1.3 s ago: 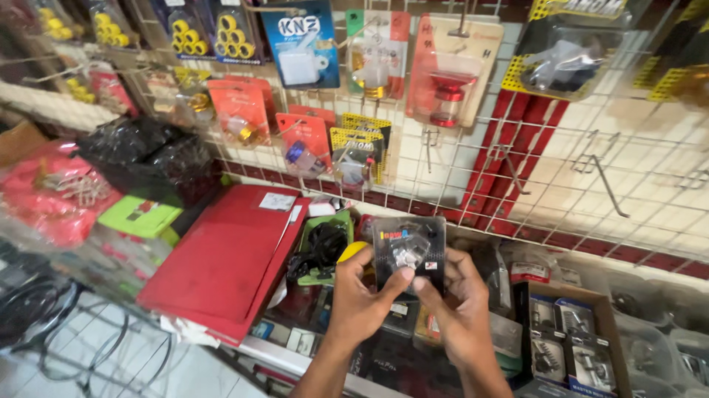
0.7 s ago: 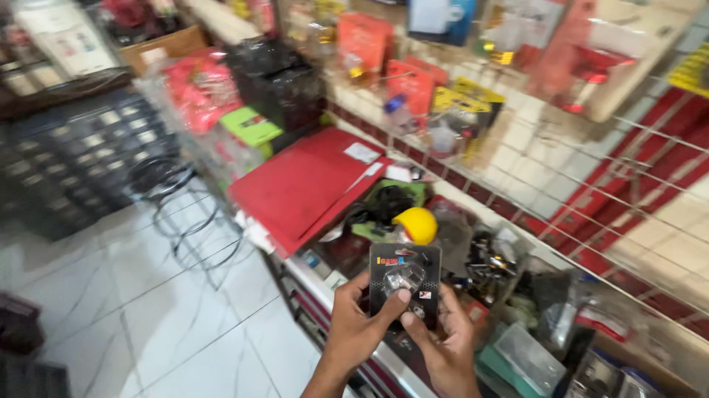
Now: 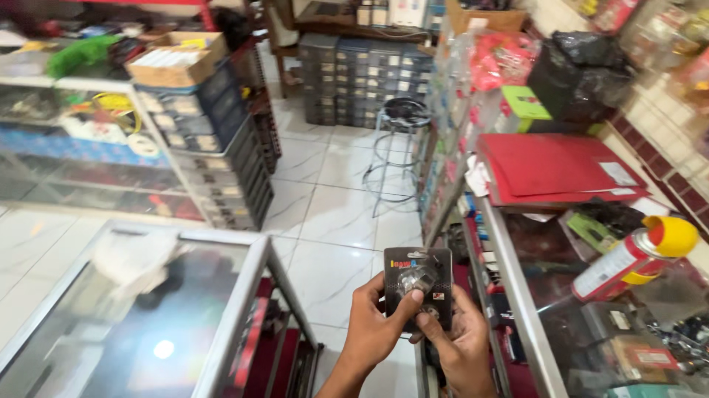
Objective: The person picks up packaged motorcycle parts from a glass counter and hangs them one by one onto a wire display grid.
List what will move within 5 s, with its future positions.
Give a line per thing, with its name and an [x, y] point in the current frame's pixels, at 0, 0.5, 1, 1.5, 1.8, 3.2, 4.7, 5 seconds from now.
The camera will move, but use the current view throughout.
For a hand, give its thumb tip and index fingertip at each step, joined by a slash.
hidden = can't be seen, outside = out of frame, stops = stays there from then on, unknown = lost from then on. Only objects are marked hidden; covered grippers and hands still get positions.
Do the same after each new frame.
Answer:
black blister pack with metal part: [418, 286] [305, 372] outside outside outside outside outside outside
left hand: [419, 293]/[419, 284] outside/[299, 397] outside outside outside outside outside outside
right hand: [420, 311]/[424, 286] outside/[309, 376] outside outside outside outside outside outside/[290, 386]

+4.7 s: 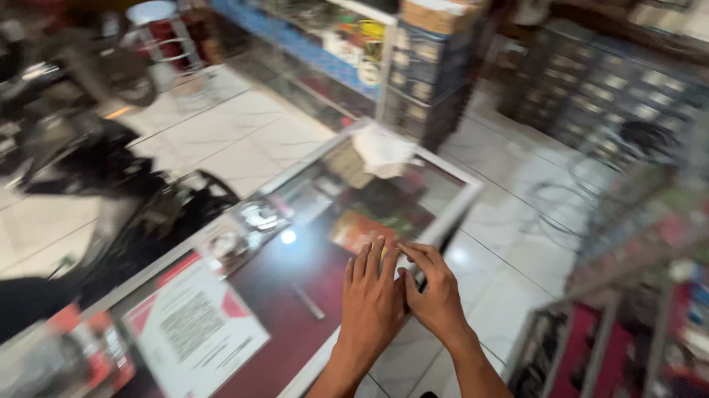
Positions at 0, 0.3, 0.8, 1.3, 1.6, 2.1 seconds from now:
left hand: [401, 279]/[394, 245] [499, 291]/[505, 258] outside outside outside outside
right hand: [405, 270]/[402, 243] [514, 282]/[523, 257] outside outside outside outside

